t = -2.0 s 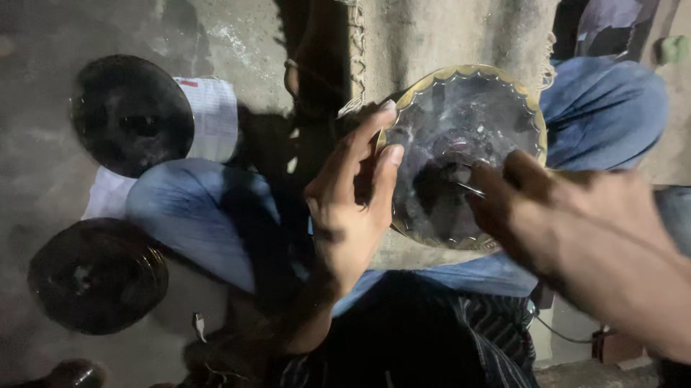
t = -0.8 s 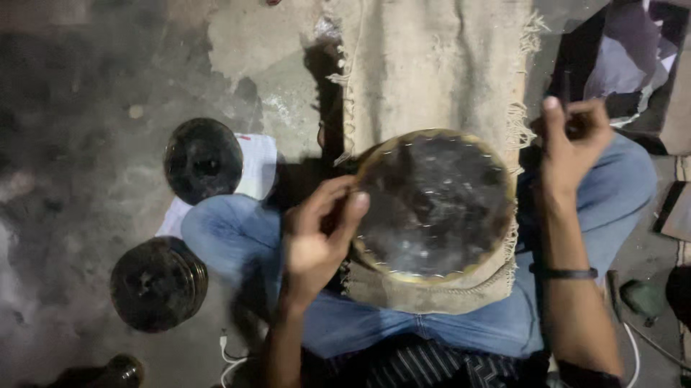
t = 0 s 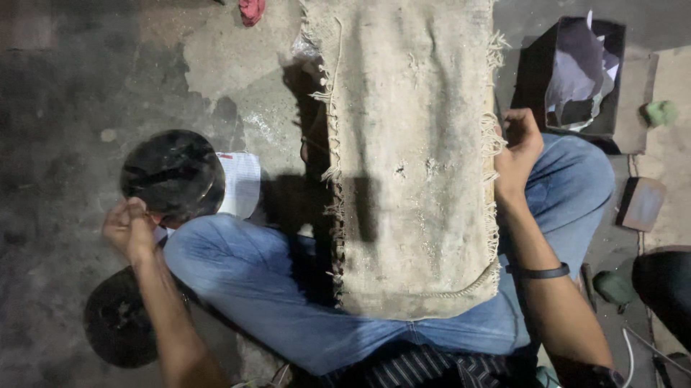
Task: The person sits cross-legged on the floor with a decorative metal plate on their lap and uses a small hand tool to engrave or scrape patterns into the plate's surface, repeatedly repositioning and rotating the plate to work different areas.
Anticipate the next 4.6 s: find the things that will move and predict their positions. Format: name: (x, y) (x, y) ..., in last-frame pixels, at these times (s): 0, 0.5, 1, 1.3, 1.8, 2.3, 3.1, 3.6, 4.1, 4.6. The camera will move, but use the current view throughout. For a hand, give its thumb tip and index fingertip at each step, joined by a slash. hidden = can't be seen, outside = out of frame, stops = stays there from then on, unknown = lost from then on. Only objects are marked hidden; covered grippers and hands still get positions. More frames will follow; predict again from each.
metal divider compass: (500, 116) (509, 113) (513, 113) (521, 111) (587, 150) (625, 247) (499, 233) (479, 234) (477, 232) (446, 214)
black brass-rimmed plate: (173, 176) (189, 173) stops
black brass-rimmed plate: (124, 320) (124, 320) (131, 322) (120, 312) (101, 252) (438, 220) (428, 210) (432, 208) (431, 208) (414, 207)
left hand: (135, 196)/(133, 204) (145, 239)/(119, 235) (97, 294)/(83, 294) (54, 317)/(42, 317) (69, 264)/(53, 247) (405, 150)/(414, 133) (417, 201)/(387, 150) (449, 230)/(371, 160) (446, 229)/(370, 158) (404, 200)/(335, 150)
right hand: (491, 120)/(501, 123) (499, 119)/(507, 122) (503, 114)/(511, 119) (510, 114)/(518, 119) (563, 147)/(600, 134) (610, 243)/(640, 220) (495, 241)/(506, 212) (471, 246)/(470, 211) (472, 258)/(463, 210) (485, 224)/(458, 196)

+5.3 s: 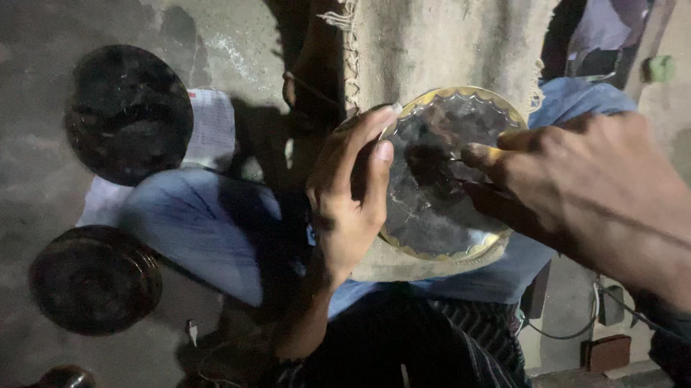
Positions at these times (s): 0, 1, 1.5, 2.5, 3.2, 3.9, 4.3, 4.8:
metal divider compass: (462, 170) (438, 192) (441, 195) (469, 154) (526, 31) (516, 41) (523, 35) (528, 36)
black brass-rimmed plate: (451, 175) (449, 179) (451, 179) (458, 183) (442, 160) (118, 119) (127, 124) (127, 124)
black brass-rimmed plate: (92, 282) (92, 282) (92, 282) (92, 282) (92, 282) (92, 282) (92, 282) (66, 294)
left hand: (382, 143)/(384, 113) (376, 161)/(372, 132) (376, 160)/(372, 135) (372, 166)/(359, 139) (333, 178)/(314, 153) (60, 149)/(55, 147) (70, 209)/(54, 209) outside
right hand: (526, 178)/(552, 174) (490, 228)/(439, 207) (489, 223)/(466, 198) (504, 153)/(506, 144) (512, 30)/(517, 37) (507, 37)/(512, 44) (512, 31)/(516, 40) (519, 35)/(525, 43)

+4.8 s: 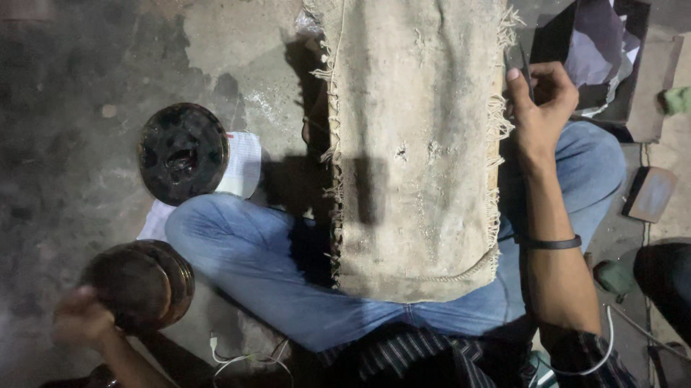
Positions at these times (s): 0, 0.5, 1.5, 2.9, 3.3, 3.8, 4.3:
metal divider compass: (524, 73) (611, 126) (483, 219) (450, 215) (448, 216) (431, 193) (432, 192)
black brass-rimmed plate: (127, 288) (184, 271) (407, 203) (410, 197) (411, 197) (401, 198) (386, 199)
right hand: (515, 73)/(523, 79) (566, 141)/(618, 126) (481, 234)/(489, 200) (451, 236)/(450, 202) (451, 238)/(446, 201) (483, 192)/(464, 182) (472, 179)/(478, 177)

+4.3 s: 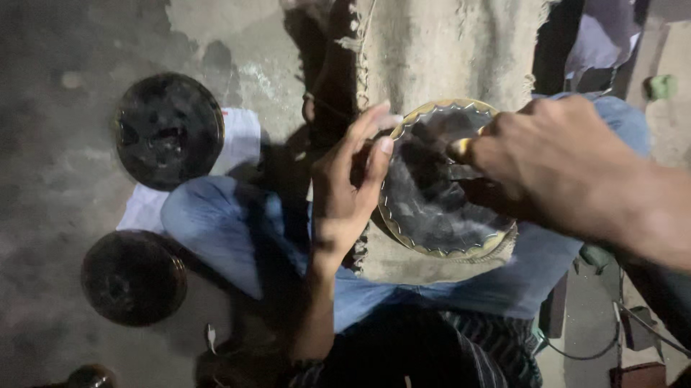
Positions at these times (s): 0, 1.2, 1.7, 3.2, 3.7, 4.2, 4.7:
metal divider compass: (462, 172) (506, 187) (504, 188) (465, 176) (467, 178) (462, 178) (445, 167)
black brass-rimmed plate: (451, 178) (452, 172) (461, 164) (456, 164) (454, 164) stops
left hand: (386, 143)/(379, 103) (404, 164)/(388, 123) (472, 205)/(438, 106) (467, 191)/(408, 103) (464, 194)/(405, 104) (464, 196)/(404, 103) (470, 185)/(410, 109)
right hand: (508, 158)/(511, 157) (509, 208)/(514, 172) (501, 205)/(497, 173) (491, 205)/(482, 178) (490, 205)/(494, 190) (492, 205)/(486, 182) (490, 162)/(517, 141)

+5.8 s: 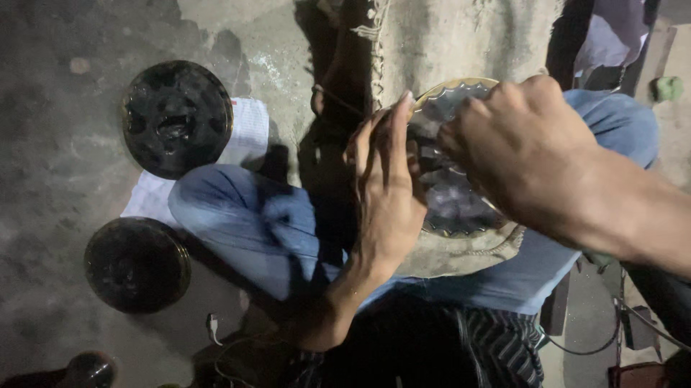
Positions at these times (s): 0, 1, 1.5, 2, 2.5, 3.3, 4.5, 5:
metal divider compass: (472, 170) (470, 186) (482, 145) (514, 133) (557, 116) (528, 54) (544, 44) (539, 50)
black brass-rimmed plate: (464, 157) (473, 159) (474, 155) (473, 158) (484, 160) (498, 152) (178, 113) (191, 117)
left hand: (424, 168)/(399, 99) (412, 154)/(410, 96) (407, 155)/(412, 100) (418, 148)/(408, 106) (418, 148)/(399, 109) (413, 145)/(408, 126) (100, 120)/(97, 116) (111, 233)/(104, 220)
right hand: (473, 169)/(488, 146) (519, 192)/(500, 175) (541, 151)/(538, 157) (510, 162)/(500, 148) (543, 126)/(542, 103) (511, 48)/(525, 46) (520, 34)/(533, 41) (520, 37)/(532, 41)

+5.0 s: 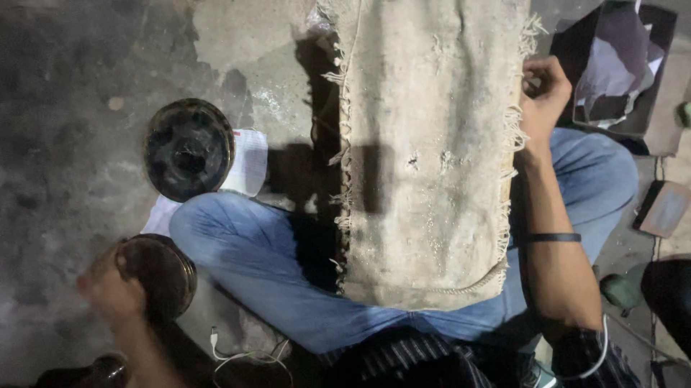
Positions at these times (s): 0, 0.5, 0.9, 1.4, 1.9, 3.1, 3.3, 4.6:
metal divider compass: (529, 82) (530, 82) (574, 112) (616, 188) (497, 212) (451, 190) (444, 187) hidden
black brass-rimmed plate: (151, 277) (125, 280) (62, 266) (436, 195) (440, 198) (435, 191) (430, 191) (423, 194)
left hand: (124, 252)/(119, 240) (77, 296)/(73, 290) outside/(3, 281) (388, 121)/(397, 109) (460, 228)/(407, 134) (463, 205)/(378, 128) (458, 211)/(377, 132) (375, 198)/(355, 148)
right hand: (508, 70)/(522, 73) (512, 71)/(527, 78) (551, 115)/(597, 90) (602, 194)/(609, 184) (504, 236)/(516, 193) (505, 215)/(490, 199) (514, 188)/(523, 191) (450, 229)/(454, 216)

